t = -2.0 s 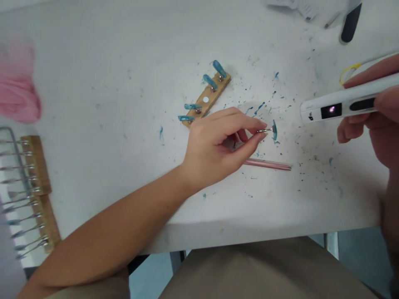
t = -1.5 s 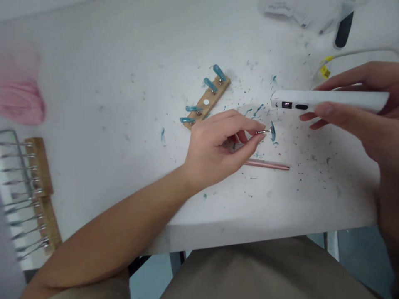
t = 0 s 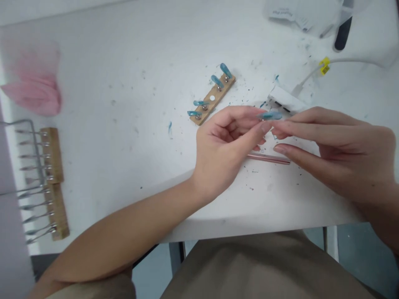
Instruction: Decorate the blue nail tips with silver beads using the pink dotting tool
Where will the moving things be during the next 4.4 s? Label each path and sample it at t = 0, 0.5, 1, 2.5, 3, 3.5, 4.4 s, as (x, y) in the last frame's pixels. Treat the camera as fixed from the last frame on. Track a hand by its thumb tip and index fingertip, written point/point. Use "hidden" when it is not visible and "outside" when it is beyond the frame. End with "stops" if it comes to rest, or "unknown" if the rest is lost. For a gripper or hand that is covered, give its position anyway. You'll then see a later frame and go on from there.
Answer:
blue nail tip on metal stand: (271, 116) (278, 113) (300, 112) hidden hidden (302, 121) (294, 131)
blue nail tip on metal stand: (201, 103) (201, 103) (201, 103) (201, 103) (201, 103) (201, 103) (239, 134)
wooden holder with blue nail tips: (213, 98) (213, 98) (213, 98) (213, 98) (213, 98) (213, 98) (258, 125)
left hand: (300, 126)/(269, 117) (293, 129)/(282, 116) (311, 160)/(308, 129) (66, 94)/(118, 69) (75, 89)/(121, 70) (208, 134)/(195, 107) (246, 156)/(242, 145)
right hand: (275, 143)/(262, 130) (278, 142)/(264, 125) (284, 123)/(283, 118) unknown

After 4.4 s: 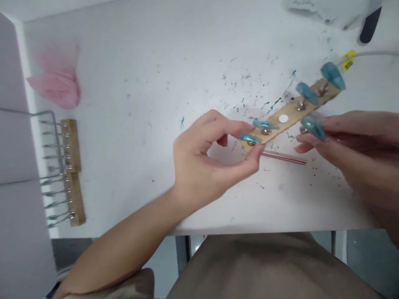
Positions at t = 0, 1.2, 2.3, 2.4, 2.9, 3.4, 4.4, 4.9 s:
blue nail tip on metal stand: (314, 128) (292, 115) (290, 112) (292, 113) (311, 130) (281, 100) (225, 84) (225, 84)
blue nail tip on metal stand: (266, 126) (272, 132) (271, 130) (273, 130) (287, 146) (296, 150) (289, 154) (290, 154)
wooden holder with blue nail tips: (287, 117) (292, 120) (290, 116) (291, 116) (311, 129) (282, 106) (229, 92) (229, 92)
left hand: (262, 152)/(260, 140) (265, 149)/(265, 140) (259, 146)/(264, 135) (260, 146)/(264, 137) (264, 156)/(277, 151) (261, 143)/(252, 130) (117, 43)/(159, 110) (152, 72)/(130, 44)
right hand: (304, 137)/(298, 121) (295, 148)/(284, 131) (301, 148)/(291, 138) (298, 146)/(282, 138) (290, 156)/(282, 133) (296, 150)/(279, 144) (296, 145)/(285, 150) unknown

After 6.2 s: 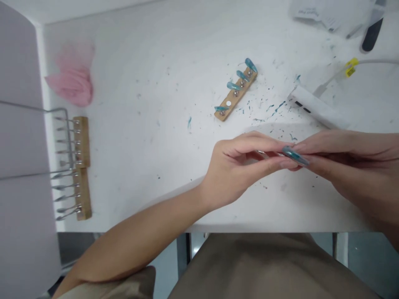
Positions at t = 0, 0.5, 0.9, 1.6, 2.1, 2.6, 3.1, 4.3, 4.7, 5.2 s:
blue nail tip on metal stand: (295, 155) (239, 107) (248, 132) (257, 129) (255, 128) (262, 137) (264, 139) stops
pink dotting tool: (280, 156) (280, 156) (280, 156) (288, 155) (287, 138) (283, 145) (281, 148) (275, 158) (276, 154) (281, 147)
left hand: (307, 168)/(297, 160) (259, 110)/(248, 126) (254, 135)/(252, 121) (278, 144)/(258, 138) (276, 148)/(259, 135) (293, 158)/(267, 144) (289, 158)/(270, 148) (287, 154)/(271, 146) (282, 156)/(273, 144) (286, 157)/(272, 146)

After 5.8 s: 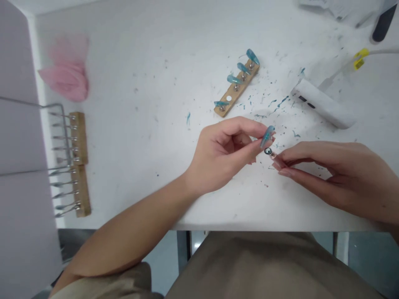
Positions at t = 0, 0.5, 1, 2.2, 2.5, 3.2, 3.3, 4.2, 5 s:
pink dotting tool: (276, 159) (286, 143) (277, 157) (280, 150) (284, 144) (280, 150) (282, 146) (277, 155) (275, 156)
left hand: (289, 153)/(275, 142) (288, 156)/(275, 143) (292, 153)/(273, 142) (289, 150)/(270, 142) (288, 152)/(271, 143) (275, 144)/(275, 138) (280, 151)/(274, 140) (286, 152)/(274, 140) (293, 149)/(273, 141)
right hand: (297, 177)/(289, 158) (287, 157)/(279, 157) (277, 167)/(265, 169) (284, 164)/(281, 161) (298, 174)/(292, 161) (280, 162)/(273, 163) (283, 160)/(277, 161) (289, 179)/(283, 157) (276, 166)/(271, 168)

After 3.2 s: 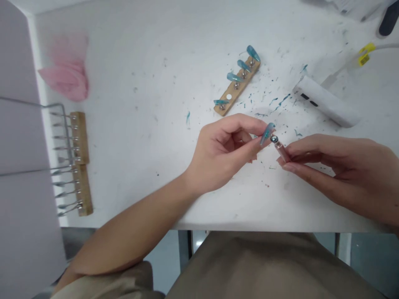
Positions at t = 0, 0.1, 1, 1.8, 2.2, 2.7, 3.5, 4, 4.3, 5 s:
pink dotting tool: (281, 149) (284, 145) (278, 154) (276, 156) (287, 142) (279, 154) (283, 146) (278, 155) (287, 141) (279, 151)
left hand: (276, 143)/(277, 137) (282, 150)/(275, 139) (288, 152)/(275, 140) (295, 149)/(274, 140) (291, 156)/(272, 142) (291, 151)/(276, 139) (293, 151)/(274, 139) (288, 150)/(276, 139) (287, 155)/(274, 142) (284, 141)/(275, 136)
right hand: (282, 162)/(274, 163) (285, 160)/(278, 160) (291, 179)/(285, 156) (278, 166)/(272, 168) (284, 161)/(279, 155) (282, 178)/(279, 154) (285, 185)/(283, 159) (280, 171)/(275, 164) (289, 178)/(285, 155) (284, 165)/(283, 166)

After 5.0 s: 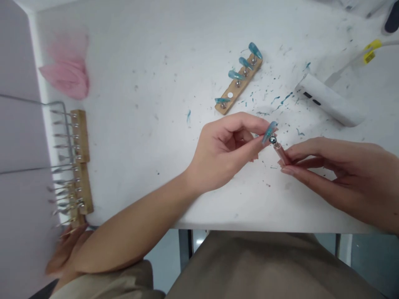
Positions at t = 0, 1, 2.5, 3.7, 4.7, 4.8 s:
pink dotting tool: (280, 151) (291, 138) (298, 136) (298, 137) (279, 151) (279, 151)
left hand: (286, 141)/(276, 136) (291, 151)/(274, 141) (287, 147)/(278, 136) (290, 136)/(278, 130) (297, 146)/(278, 135) (297, 148)/(277, 136)
right hand: (286, 165)/(284, 166) (285, 177)/(282, 153) (297, 151)/(285, 151) (298, 154)/(285, 149) (286, 160)/(276, 163) (288, 159)/(277, 163)

